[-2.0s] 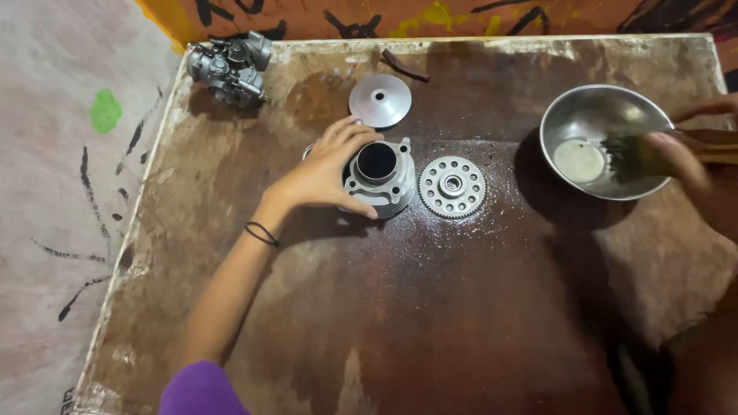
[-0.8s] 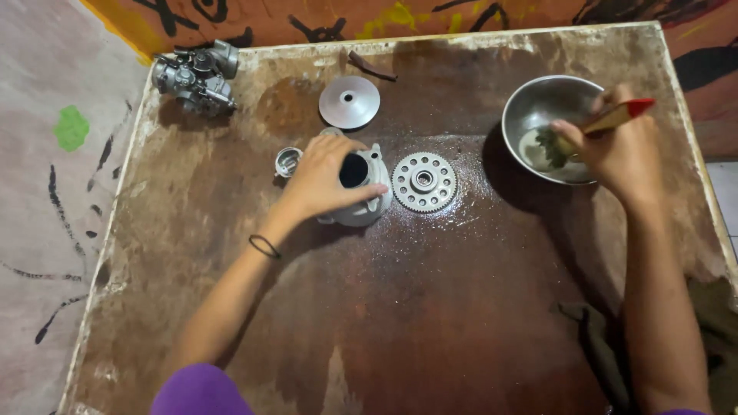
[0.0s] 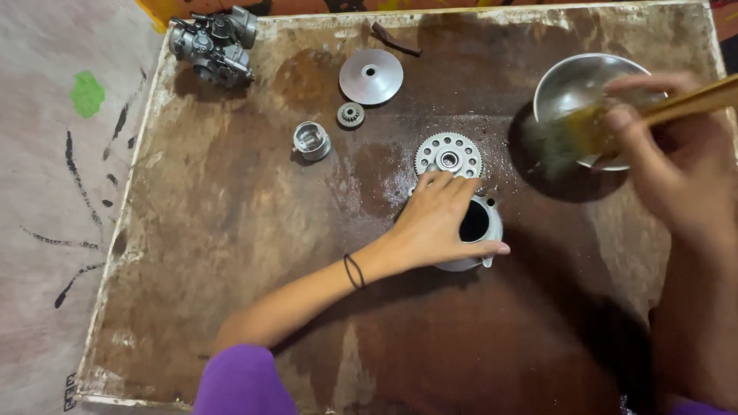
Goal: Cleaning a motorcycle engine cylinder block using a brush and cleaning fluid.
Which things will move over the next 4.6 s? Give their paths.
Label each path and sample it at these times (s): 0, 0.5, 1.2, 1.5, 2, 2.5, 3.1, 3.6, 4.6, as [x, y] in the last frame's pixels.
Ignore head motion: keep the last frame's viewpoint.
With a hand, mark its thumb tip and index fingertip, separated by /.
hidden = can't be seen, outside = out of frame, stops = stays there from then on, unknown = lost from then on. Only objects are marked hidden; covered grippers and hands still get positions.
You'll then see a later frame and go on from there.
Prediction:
yellow paintbrush with red tip: [640, 115] [499, 201] [478, 286] [488, 265] [497, 280] [516, 264] [539, 225] [547, 227] [555, 201]
left hand: [500, 244]/[469, 177] [438, 270]/[455, 181] [432, 266]/[447, 180] [436, 264]/[447, 179] [440, 264]/[446, 180] stops
right hand: [617, 108]/[623, 84] [467, 227]/[465, 212] [467, 267]/[454, 240] [499, 276]/[462, 246] [493, 293]/[460, 269] [513, 284]/[478, 259] [521, 260]/[494, 248] [527, 259]/[504, 249] [533, 235]/[512, 222]

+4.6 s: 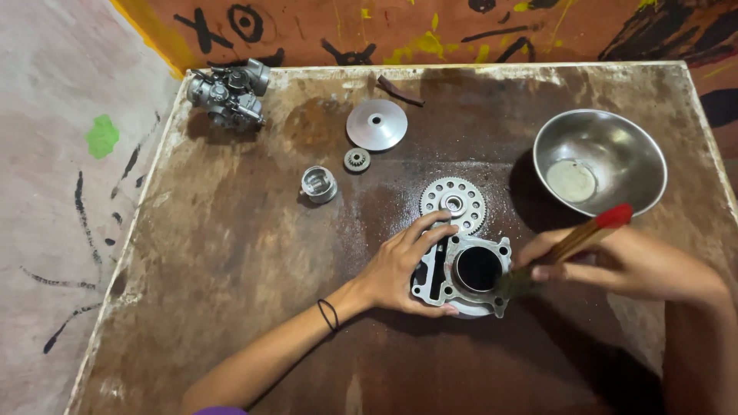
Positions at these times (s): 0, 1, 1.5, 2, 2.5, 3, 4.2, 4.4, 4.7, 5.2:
yellow paintbrush with red tip: [563, 249] [552, 278] [491, 309] [480, 323] [518, 314] [511, 325] [527, 302] [530, 301] [536, 298] [544, 276]
right hand: [543, 282]/[520, 268] [544, 300]/[517, 286] [486, 330]/[463, 308] [479, 337]/[459, 311] [517, 341]/[492, 313] [510, 333]/[482, 305] [512, 332]/[489, 317] [521, 328]/[493, 318] [525, 331]/[497, 319] [524, 322]/[497, 314]

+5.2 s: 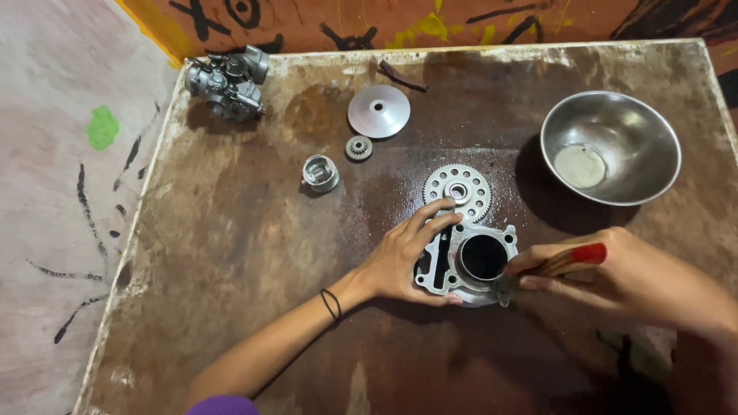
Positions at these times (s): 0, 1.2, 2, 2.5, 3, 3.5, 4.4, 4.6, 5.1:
silver engine cylinder block: [468, 263] [469, 264] [468, 263] [469, 260] [469, 258] [473, 247] [465, 246] stops
yellow paintbrush with red tip: [550, 266] [548, 280] [544, 274] [499, 304] [476, 327] [459, 315] [471, 287] [468, 279] [473, 285]
left hand: [454, 304]/[458, 219] [455, 304]/[459, 219] [455, 303]/[460, 218] [452, 301]/[460, 217] [449, 301]/[460, 217] [451, 301]/[458, 217] [448, 311]/[441, 191] [447, 314]/[442, 189] [449, 308]/[449, 200]
right hand: [529, 313]/[502, 305] [530, 310]/[504, 299] [530, 308]/[505, 298] [480, 328]/[460, 309] [463, 324]/[434, 298] [456, 317]/[430, 286] [461, 300]/[435, 272] [468, 290]/[442, 252] [461, 302]/[438, 274]

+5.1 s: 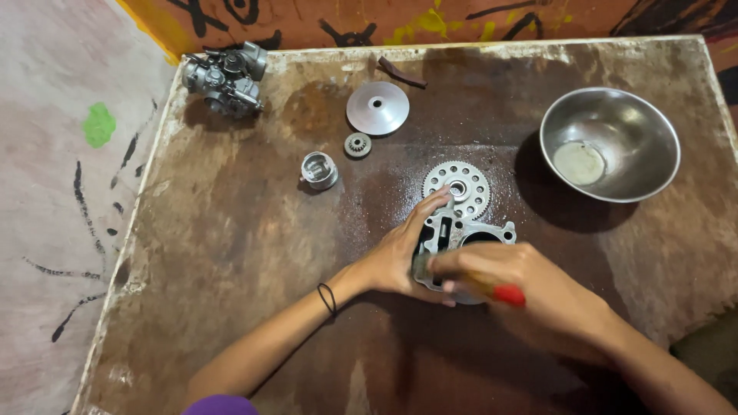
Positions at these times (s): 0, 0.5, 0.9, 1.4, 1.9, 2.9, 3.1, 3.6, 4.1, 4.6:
yellow paintbrush with red tip: [470, 281] [463, 291] [472, 287] [466, 293] [469, 282] [470, 300] [469, 288] [468, 282] [470, 293] [475, 281]

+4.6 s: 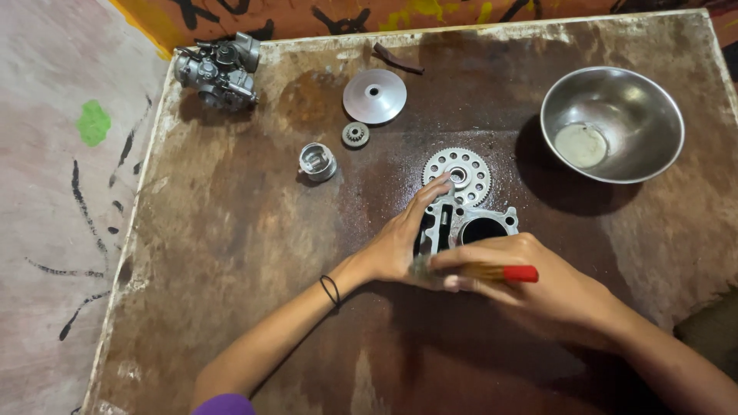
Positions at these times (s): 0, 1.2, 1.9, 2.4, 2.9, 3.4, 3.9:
yellow paintbrush with red tip: [475, 271] [483, 273] [476, 275] [480, 275] [481, 287] [480, 290] [475, 283]
right hand: [456, 285]/[435, 265] [458, 289]/[432, 262] [459, 291]/[436, 261] [461, 295]/[434, 267] [456, 300]/[435, 278] [465, 301]/[435, 268] [465, 297]/[438, 265]

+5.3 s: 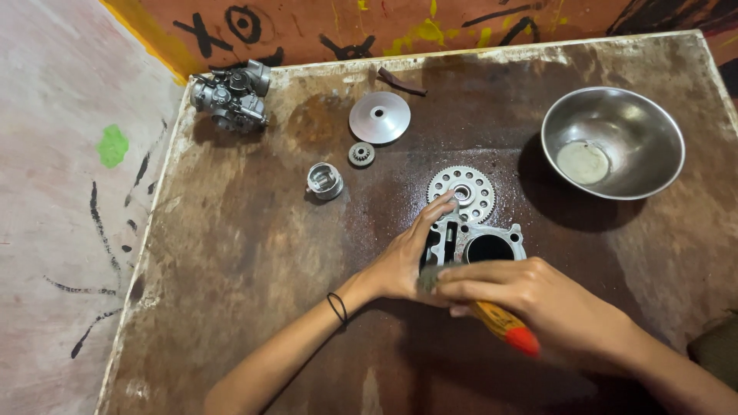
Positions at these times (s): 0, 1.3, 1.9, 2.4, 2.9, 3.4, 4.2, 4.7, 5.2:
yellow paintbrush with red tip: [481, 311] [481, 304] [481, 303] [484, 310] [480, 315] [484, 322] [494, 294] [492, 301] [495, 290]
right hand: [480, 321]/[441, 286] [469, 320]/[443, 291] [470, 317]/[444, 286] [465, 322]/[441, 298] [472, 320]/[441, 286] [469, 341]/[444, 315] [484, 318]/[468, 295] [485, 317]/[462, 290] [487, 313]/[463, 287]

